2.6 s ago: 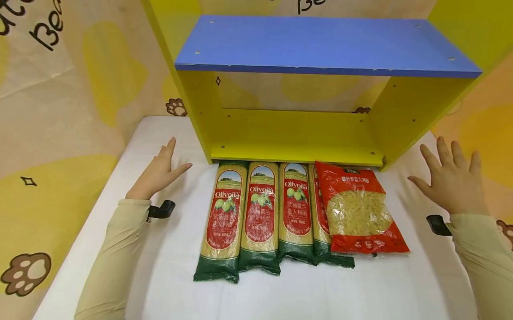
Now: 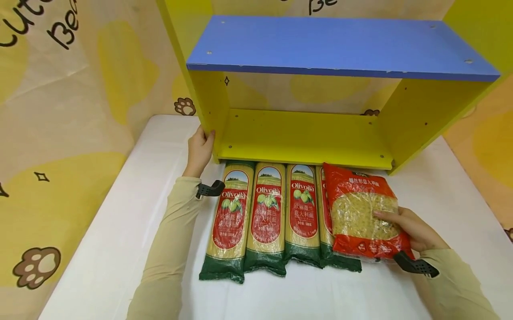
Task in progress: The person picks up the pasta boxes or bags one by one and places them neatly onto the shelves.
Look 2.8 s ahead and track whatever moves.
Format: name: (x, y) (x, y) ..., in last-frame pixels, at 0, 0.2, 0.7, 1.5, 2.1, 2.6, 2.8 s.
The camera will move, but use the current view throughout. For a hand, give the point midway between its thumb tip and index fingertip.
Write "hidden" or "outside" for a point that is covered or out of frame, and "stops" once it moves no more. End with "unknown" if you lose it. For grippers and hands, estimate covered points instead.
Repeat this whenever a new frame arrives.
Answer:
red bag of fusilli pasta: (366, 213) (366, 213) (367, 212) (364, 205) (370, 183) hidden hidden
left hand: (210, 127) (209, 128) (209, 129) (209, 131) (210, 132) (210, 133) (221, 147)
right hand: (372, 211) (372, 210) (377, 206) (373, 198) (386, 168) unknown

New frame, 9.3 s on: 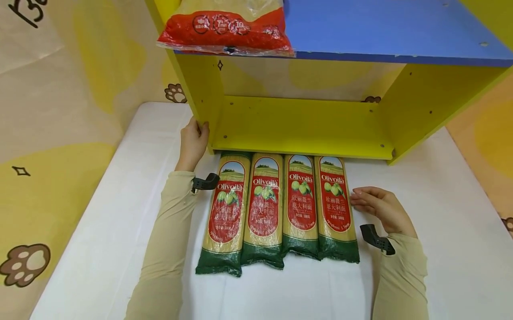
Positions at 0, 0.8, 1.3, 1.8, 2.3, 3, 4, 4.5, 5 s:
green Olivoila spaghetti pack: (335, 204) (335, 204) (335, 205) (331, 208) (333, 209) (337, 223) (355, 220) (369, 205) (370, 193)
right hand: (352, 192) (344, 201) (339, 204) (330, 205) (330, 203) (336, 222) (356, 219) (370, 208) (373, 199)

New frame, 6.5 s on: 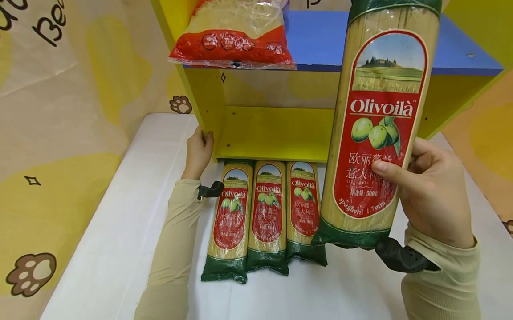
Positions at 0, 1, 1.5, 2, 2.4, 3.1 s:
green Olivoila spaghetti pack: (378, 129) (365, 51) (351, 31) (338, 37) (330, 34) (325, 33)
right hand: (376, 148) (366, 68) (347, 41) (346, 28) (334, 27) (327, 30)

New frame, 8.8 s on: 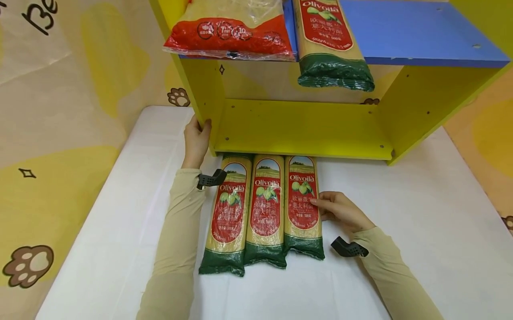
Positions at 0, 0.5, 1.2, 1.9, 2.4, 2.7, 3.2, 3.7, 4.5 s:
green Olivoila spaghetti pack: (303, 204) (302, 203) (302, 203) (302, 204) (303, 206) (304, 209) (305, 220) (308, 226) (337, 225)
right hand: (307, 205) (300, 200) (298, 200) (299, 200) (301, 203) (300, 206) (304, 221) (306, 224) (336, 221)

